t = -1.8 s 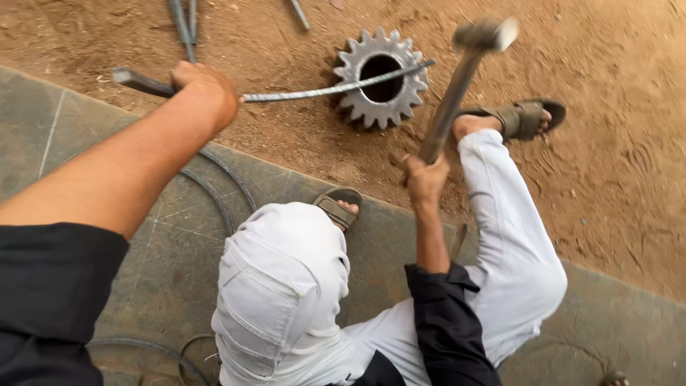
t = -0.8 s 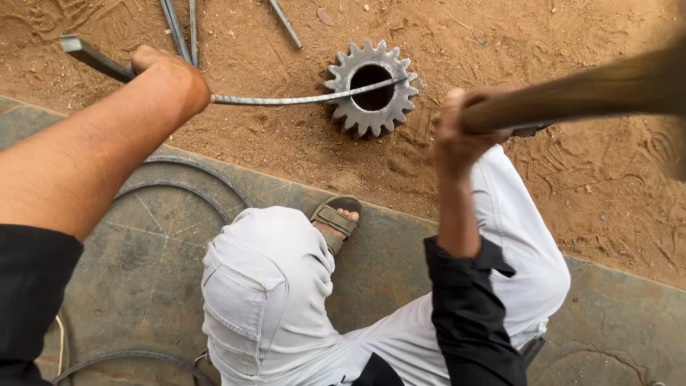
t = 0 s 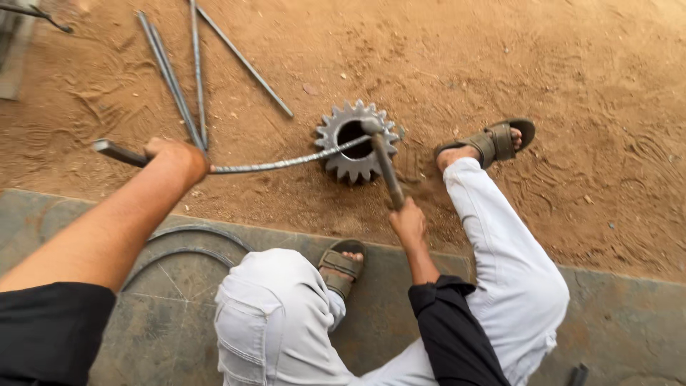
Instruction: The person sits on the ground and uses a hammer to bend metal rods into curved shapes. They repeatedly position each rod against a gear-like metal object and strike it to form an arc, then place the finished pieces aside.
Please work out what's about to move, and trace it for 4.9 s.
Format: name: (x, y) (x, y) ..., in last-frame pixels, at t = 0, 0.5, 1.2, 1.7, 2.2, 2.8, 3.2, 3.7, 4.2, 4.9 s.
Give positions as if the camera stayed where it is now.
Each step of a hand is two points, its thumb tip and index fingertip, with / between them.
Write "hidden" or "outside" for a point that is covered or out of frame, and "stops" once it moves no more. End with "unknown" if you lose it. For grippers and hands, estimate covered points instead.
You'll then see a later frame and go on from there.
wooden-handled hammer: (386, 166) (385, 196) (391, 194) (415, 143) (387, 152) (385, 167) (468, 122) (376, 171) (376, 172) (396, 115)
curved square metal rod: (244, 168) (347, 156) (350, 142) (365, 134) (363, 137) (344, 155) (328, 164) (322, 165) (315, 159) (308, 160)
left hand: (201, 168)/(186, 159) (307, 190)/(290, 196) (330, 176)/(321, 190) (313, 187)/(311, 185) (312, 192)/(310, 193) (290, 203)/(289, 203) (271, 206)/(267, 205) (269, 201)/(268, 201) (260, 206)/(245, 212) (223, 184)/(239, 201)
right hand: (392, 205)/(403, 198) (386, 243)/(392, 237) (379, 220)/(390, 227) (397, 190)/(401, 190) (374, 184)/(378, 191) (374, 195)/(379, 203) (393, 160)/(396, 154) (373, 200)/(390, 205) (374, 200)/(390, 205) (379, 163)/(386, 164)

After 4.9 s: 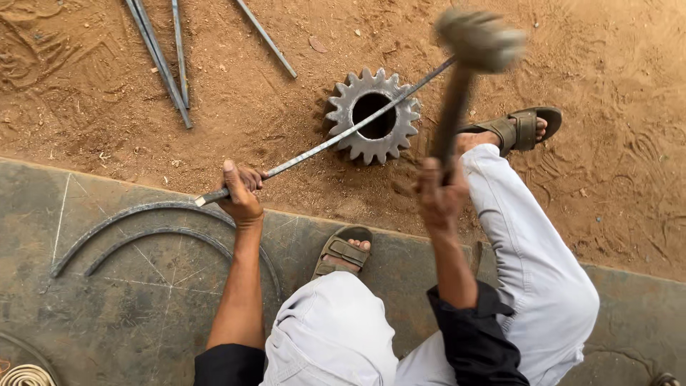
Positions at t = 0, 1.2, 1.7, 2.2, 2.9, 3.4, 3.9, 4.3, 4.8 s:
wooden-handled hammer: (454, 107) (415, 137) (407, 139) (589, 143) (455, 138) (422, 132) (407, 179) (398, 185) (405, 191)
curved square metal rod: (330, 143) (300, 151) (275, 156) (260, 151) (256, 149) (263, 154) (300, 176) (343, 180) (323, 161)
left hand: (226, 166)/(245, 186) (207, 161)/(225, 184) (179, 139)/(198, 171) (167, 115)/(185, 150) (159, 88)/(175, 140) (160, 84)/(175, 134) (167, 139)/(185, 162) (242, 191)/(249, 194) (223, 134)/(222, 135)
right hand: (429, 163)/(430, 161) (397, 178)/(406, 183) (395, 176)/(405, 173) (454, 150)/(465, 147) (418, 168)/(427, 163) (410, 183)/(424, 181) (395, 223)/(400, 219) (381, 226)/(384, 228) (384, 224)/(384, 230)

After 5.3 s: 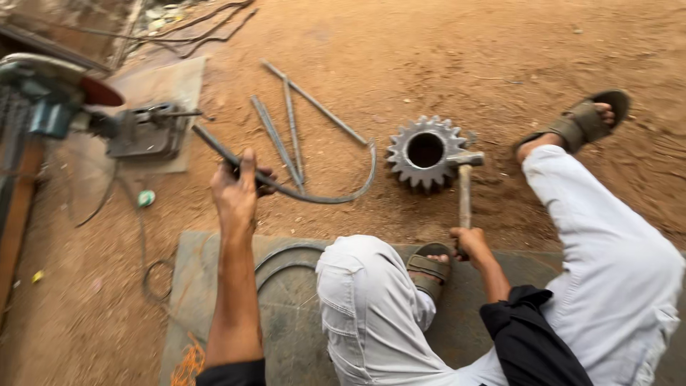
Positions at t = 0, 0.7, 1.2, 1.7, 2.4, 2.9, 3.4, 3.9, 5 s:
wooden-handled hammer: (465, 202) (467, 204) (469, 212) (470, 216) (471, 207) (461, 192) (506, 98) (468, 136) (462, 143)
curved square metal rod: (311, 199) (361, 158) (396, 170) (397, 188) (429, 142) (435, 152) (423, 153) (417, 161) (388, 173)
left hand: (252, 152)/(255, 162) (382, 118)/(382, 135) (426, 135)/(415, 117) (375, 198)/(370, 197) (379, 184)/(369, 191) (379, 195)/(372, 200) (375, 189)/(365, 200) (368, 197)/(362, 203) (343, 201)/(331, 207)
right hand: (449, 229)/(450, 237) (453, 238)/(456, 246) (456, 247)/(459, 254) (455, 251)/(458, 258) (459, 241)/(464, 245) (449, 224)/(463, 226) (467, 160)/(474, 158) (457, 179)/(464, 184) (451, 177)/(456, 174)

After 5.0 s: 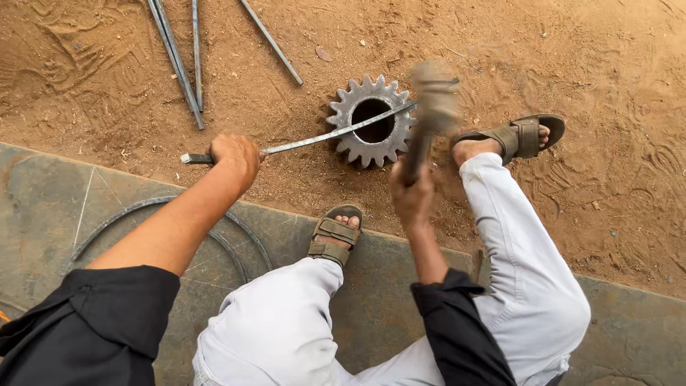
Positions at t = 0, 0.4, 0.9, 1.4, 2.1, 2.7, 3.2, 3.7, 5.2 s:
wooden-handled hammer: (422, 137) (385, 150) (384, 156) (383, 157) (500, 153) (518, 150) (454, 104) (412, 136) (412, 137)
curved square metal rod: (324, 137) (317, 138) (307, 136) (310, 133) (309, 139) (285, 138) (269, 144) (251, 143) (242, 144)
left hand: (259, 160)/(241, 162) (249, 162)/(238, 162) (227, 158)/(216, 157) (202, 111)/(218, 138) (199, 142)/(224, 158) (177, 121)/(205, 147) (168, 112)/(197, 134) (158, 90)/(188, 123) (159, 83)/(182, 128)
right hand: (399, 172)/(404, 169) (386, 195)/(399, 191) (383, 200)/(398, 194) (379, 199)/(389, 196) (416, 157)/(416, 158) (414, 160)/(419, 156) (416, 167)/(420, 167) (390, 184)/(399, 186) (398, 175)/(409, 174)

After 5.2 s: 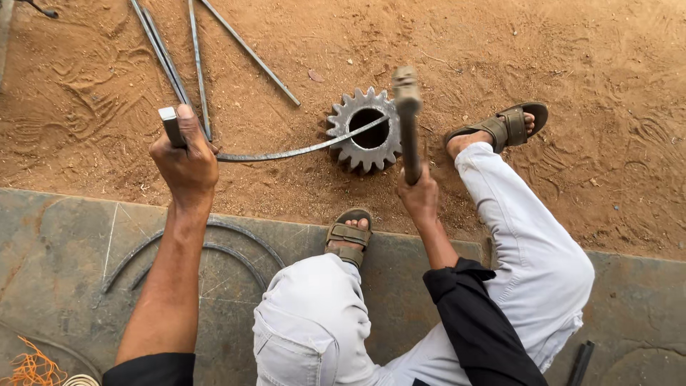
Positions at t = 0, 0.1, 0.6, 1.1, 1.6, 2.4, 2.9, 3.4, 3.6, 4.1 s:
wooden-handled hammer: (409, 137) (401, 156) (424, 176) (405, 195) (405, 194) (401, 203) stops
curved square metal rod: (257, 158) (258, 156) (291, 187) (298, 192) (290, 180) (369, 90) (357, 118) (371, 120) (371, 115) (375, 119)
left hand: (183, 111)/(203, 150) (186, 112)/(205, 146) (197, 160)/(211, 170) (207, 184)/(215, 184) (193, 159)/(205, 163) (308, 192)/(284, 168) (298, 228)/(295, 237) (314, 211)/(314, 225) (320, 210)/(326, 221) (326, 205)/(325, 214)
right hand: (401, 174)/(411, 172) (401, 189)/(411, 184) (408, 211)/(410, 220) (396, 226)/(405, 235) (395, 225)/(410, 227) (348, 100)/(353, 105) (363, 118)/(361, 106) (364, 188)/(365, 188) (333, 185)/(327, 191) (328, 172)/(325, 177)

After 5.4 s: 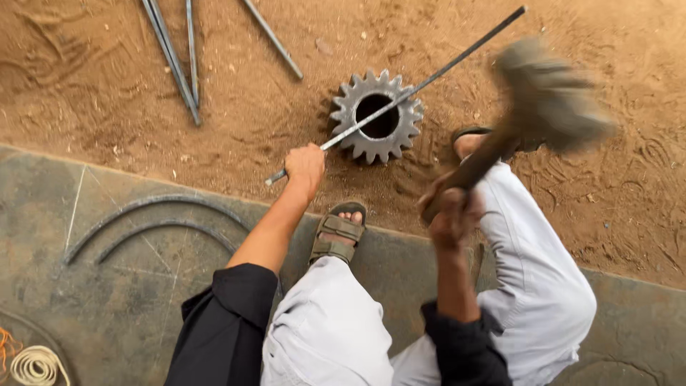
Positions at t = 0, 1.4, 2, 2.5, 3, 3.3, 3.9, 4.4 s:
wooden-handled hammer: (491, 150) (569, 108) (389, 147) (385, 154) (425, 123) (558, 167) (592, 142) (448, 99)
curved square metal rod: (388, 107) (362, 125) (348, 128) (350, 130) (337, 136) (336, 136) (317, 142) (306, 148)
left hand: (315, 153)/(312, 156) (286, 177)/(282, 177) (277, 180)/(271, 180) (295, 202)/(265, 189) (239, 160)/(256, 180) (242, 166)/(256, 188) (223, 153)/(236, 179) (224, 147)/(239, 174)
right hand: (452, 194)/(445, 179) (462, 150)/(460, 141) (386, 181)/(399, 188) (381, 187)/(393, 192) (406, 170)/(411, 175) (431, 150)/(440, 144) (456, 138)/(465, 135) (413, 170)/(424, 155)

